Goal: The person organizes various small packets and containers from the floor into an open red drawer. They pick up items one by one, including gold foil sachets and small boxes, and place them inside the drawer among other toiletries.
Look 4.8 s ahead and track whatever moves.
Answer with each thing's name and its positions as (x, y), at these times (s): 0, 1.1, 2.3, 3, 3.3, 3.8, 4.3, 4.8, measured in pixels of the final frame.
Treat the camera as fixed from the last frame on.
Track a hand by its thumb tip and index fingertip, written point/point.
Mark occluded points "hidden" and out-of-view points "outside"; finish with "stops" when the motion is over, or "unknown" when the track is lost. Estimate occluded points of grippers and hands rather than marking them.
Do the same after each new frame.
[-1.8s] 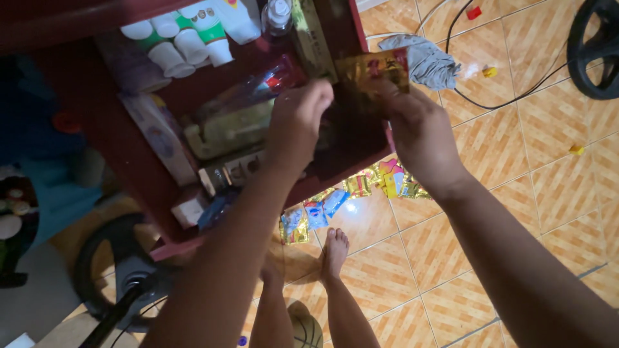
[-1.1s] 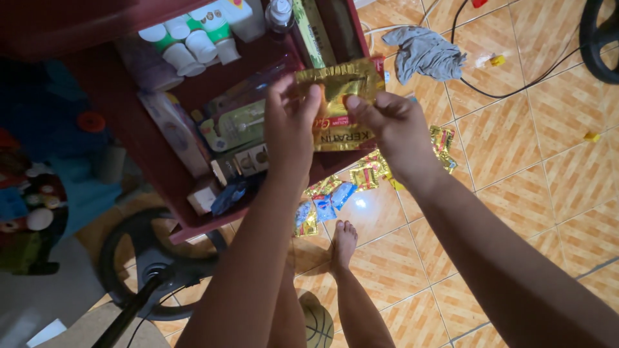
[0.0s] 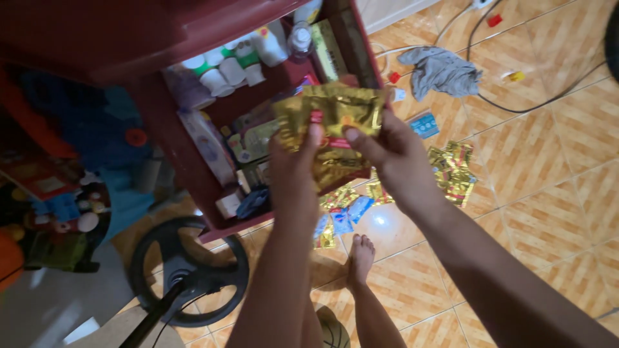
bunch of gold keratin sachets: (329, 130) (403, 139) (345, 169) (346, 183) (337, 114) (355, 123) (335, 124) (339, 124)
left hand: (314, 129)/(307, 121) (370, 198)/(372, 180) (315, 161)/(309, 153) (326, 163)/(329, 157) (305, 108)/(318, 103) (348, 141)/(347, 138) (326, 153)/(323, 152) (324, 150)/(326, 150)
right hand: (353, 131)/(346, 113) (455, 74)/(446, 38) (364, 169)/(366, 145) (343, 170)/(329, 129) (361, 122)/(366, 80) (364, 127)/(372, 99) (350, 129)/(351, 124) (348, 140)/(356, 138)

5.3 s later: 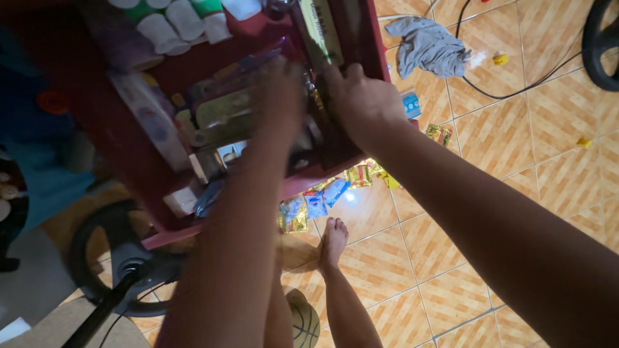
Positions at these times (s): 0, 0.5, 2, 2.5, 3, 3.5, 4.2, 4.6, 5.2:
bunch of gold keratin sachets: (319, 97) (349, 90) (291, 111) stops
bunch of toothbrush blister packs: (230, 106) (277, 94) (97, 127) (66, 99) (78, 43) (112, 40) (128, 64) stops
blue plastic packet: (208, 198) (208, 198) (208, 198) (208, 198) (208, 198) (208, 198) (216, 195) (253, 139) (338, 86)
long black printed box: (227, 157) (227, 157) (227, 157) (227, 157) (227, 157) (227, 157) (227, 157) (212, 171) (236, 128)
left hand: (295, 85)/(291, 70) (283, 122)/(246, 52) (132, 71)/(77, 53) (127, 116)/(27, 84) (133, 95)/(101, 57) (162, 89)/(133, 44) (138, 150)/(146, 131) (205, 200)/(201, 161) (238, 159)/(218, 110)
right hand: (350, 100)/(336, 73) (339, 125)/(334, 116) (187, 167)/(189, 95) (179, 156)/(176, 92) (127, 102)/(137, 31) (170, 91)/(162, 68) (221, 187)/(219, 175) (270, 131)/(263, 119) (373, 79)/(360, 61)

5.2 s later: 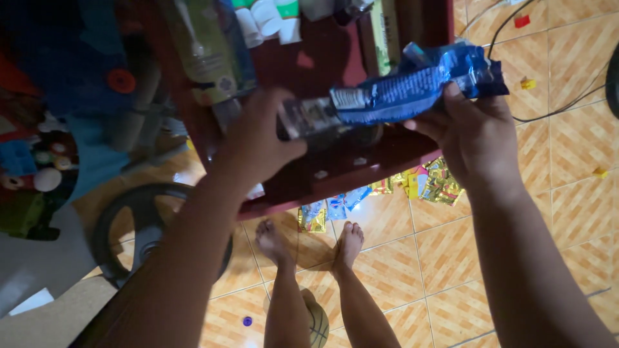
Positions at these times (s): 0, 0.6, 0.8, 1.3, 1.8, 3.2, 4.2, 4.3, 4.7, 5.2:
bunch of gold keratin sachets: (374, 105) (374, 105) (374, 105) (374, 105) (374, 105) (374, 105) (391, 85) (398, 87) (400, 102) (400, 102)
bunch of toothbrush blister packs: (208, 50) (208, 50) (208, 50) (197, 58) (192, 59) (192, 67) (237, 51) stops
blue plastic packet: (416, 87) (423, 88) (424, 85) (339, 113) (234, 145) hidden (287, 150) stops
long black printed box: (311, 118) (275, 94) (277, 87) (269, 100) stops
small round clear jar: (366, 133) (366, 133) (366, 133) (366, 133) (366, 133) (366, 133) (346, 102) (344, 99) (337, 88) (337, 73)
left hand: (302, 148)/(291, 100) (314, 144)/(317, 136) (306, 142)/(315, 132) (237, 118)/(246, 108) (237, 110)/(231, 106) (227, 145)/(226, 149) (353, 113)/(356, 104) (352, 114)/(353, 104) (333, 82)/(325, 84) (329, 72)/(333, 76)
right hand: (454, 83)/(443, 66) (459, 86)/(452, 73) (460, 86)/(451, 73) (369, 110)/(363, 95) (241, 156)/(249, 119) (257, 163)/(253, 156) (383, 121)/(377, 111) (384, 130)/(370, 114) (373, 141)/(366, 128) (371, 141)/(365, 127)

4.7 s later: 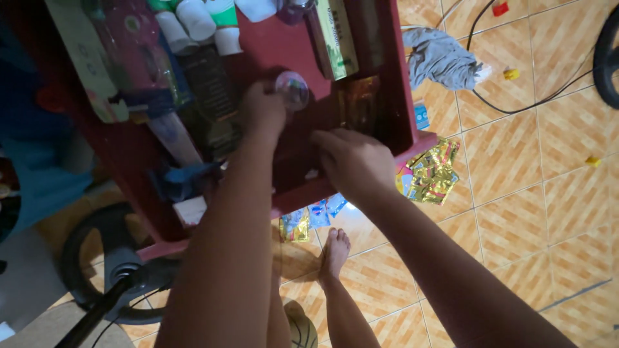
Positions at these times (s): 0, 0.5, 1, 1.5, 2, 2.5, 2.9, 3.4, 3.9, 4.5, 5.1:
small round clear jar: (291, 90) (288, 73) (230, 119) hidden hidden hidden hidden hidden hidden hidden hidden
gold foil sachet: hidden hidden hidden hidden hidden (380, 153) (380, 153) (376, 145) (402, 132) (415, 160) (406, 164)
gold foil sachet: hidden hidden hidden hidden hidden (453, 163) (453, 163) (433, 162) (442, 163) (463, 162) (404, 164)
left hand: (286, 83)/(280, 85) (279, 73)/(286, 76) (222, 110)/(235, 101) (240, 123)/(243, 105) (281, 139)/(281, 90) (464, 179)/(468, 165) (412, 197)/(405, 183) (372, 154)/(360, 134) (390, 142)/(384, 134) (404, 165)/(393, 154) (398, 164)/(390, 161)
right hand: (323, 151)/(313, 135) (320, 150)/(311, 135) (318, 150)/(311, 136) (319, 150)/(312, 135) (407, 138)/(400, 113) (499, 127)/(484, 109) (452, 183)/(450, 176) (438, 162)/(449, 144) (444, 159)/(446, 150) (471, 157)/(466, 148) (425, 175)/(418, 158)

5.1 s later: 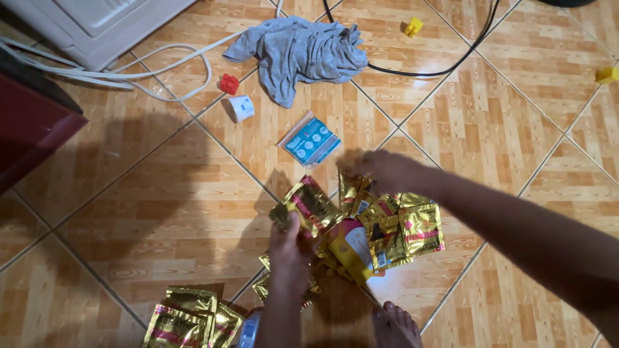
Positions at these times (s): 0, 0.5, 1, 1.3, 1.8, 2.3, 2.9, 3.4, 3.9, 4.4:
gold foil sachet: (302, 211) (307, 218) (314, 208) (307, 212) (316, 215) (318, 210) (314, 195) (336, 208) (333, 201) (328, 212)
gold foil sachet: (354, 189) (354, 189) (354, 189) (354, 189) (380, 166) (327, 202) (317, 191) (338, 204) hidden hidden
gold foil sachet: (389, 243) (389, 243) (389, 243) (389, 243) (389, 243) (389, 243) (394, 227) (344, 149) (335, 195) (332, 210)
gold foil sachet: (382, 209) (382, 209) (382, 209) (382, 209) (382, 209) (382, 209) (382, 209) (382, 209) (382, 209) (393, 159)
left hand: (296, 214)/(295, 208) (301, 222)/(287, 223) (310, 211)/(302, 199) (309, 223)/(299, 211) (311, 218)/(290, 215) (316, 206)/(295, 210) (301, 198)/(309, 191) (316, 200)/(319, 200) (329, 199)/(324, 197) (304, 201)/(311, 205)
right hand: (368, 191)/(345, 172) (376, 163)/(371, 163) (364, 214)/(354, 210) (369, 174)/(361, 152) (378, 170)/(375, 160) (333, 172)/(334, 156) (392, 228)/(379, 201) (382, 169)/(366, 164) (392, 184)/(378, 165) (397, 163)/(394, 154)

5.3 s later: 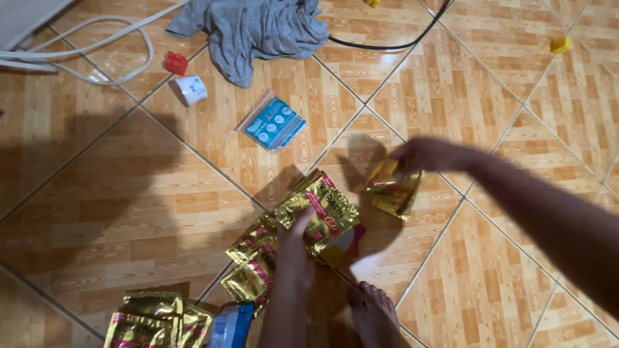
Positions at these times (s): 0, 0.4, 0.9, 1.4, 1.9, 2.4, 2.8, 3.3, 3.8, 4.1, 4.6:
gold foil sachet: (315, 213) (362, 247) (324, 185) (318, 185) (301, 197) (299, 200) (278, 219) (284, 221) (293, 217) (264, 220) (192, 302)
gold foil sachet: (392, 184) (355, 247) (338, 208) (319, 184) (301, 198) (285, 209) (274, 218) hidden hidden hidden hidden
gold foil sachet: (399, 201) (399, 201) (399, 201) (399, 201) (399, 201) (399, 201) (391, 193) (239, 230) (238, 237) (212, 244) (147, 329)
gold foil sachet: (253, 242) (253, 242) (253, 242) (253, 242) (253, 242) (253, 242) (253, 242) (253, 242) (253, 242) (256, 262) (259, 286)
left hand: (309, 207)/(295, 211) (301, 207)/(315, 206) (312, 180)/(326, 185) (319, 190)/(297, 176) (314, 206)/(276, 182) (307, 210)/(283, 194) (276, 222)/(281, 217) (270, 225)/(284, 211) (250, 223)/(289, 201) (251, 225)/(263, 214) (166, 320)/(175, 307)
right hand: (395, 178)/(385, 170) (348, 231)/(336, 233) (333, 199)/(314, 129) (334, 193)/(324, 145) (308, 204)/(304, 166) (329, 200)/(316, 171) (395, 197)/(394, 166) (304, 226)/(288, 199) (301, 212)/(291, 177) (282, 212)/(272, 174) (275, 287)/(258, 264)

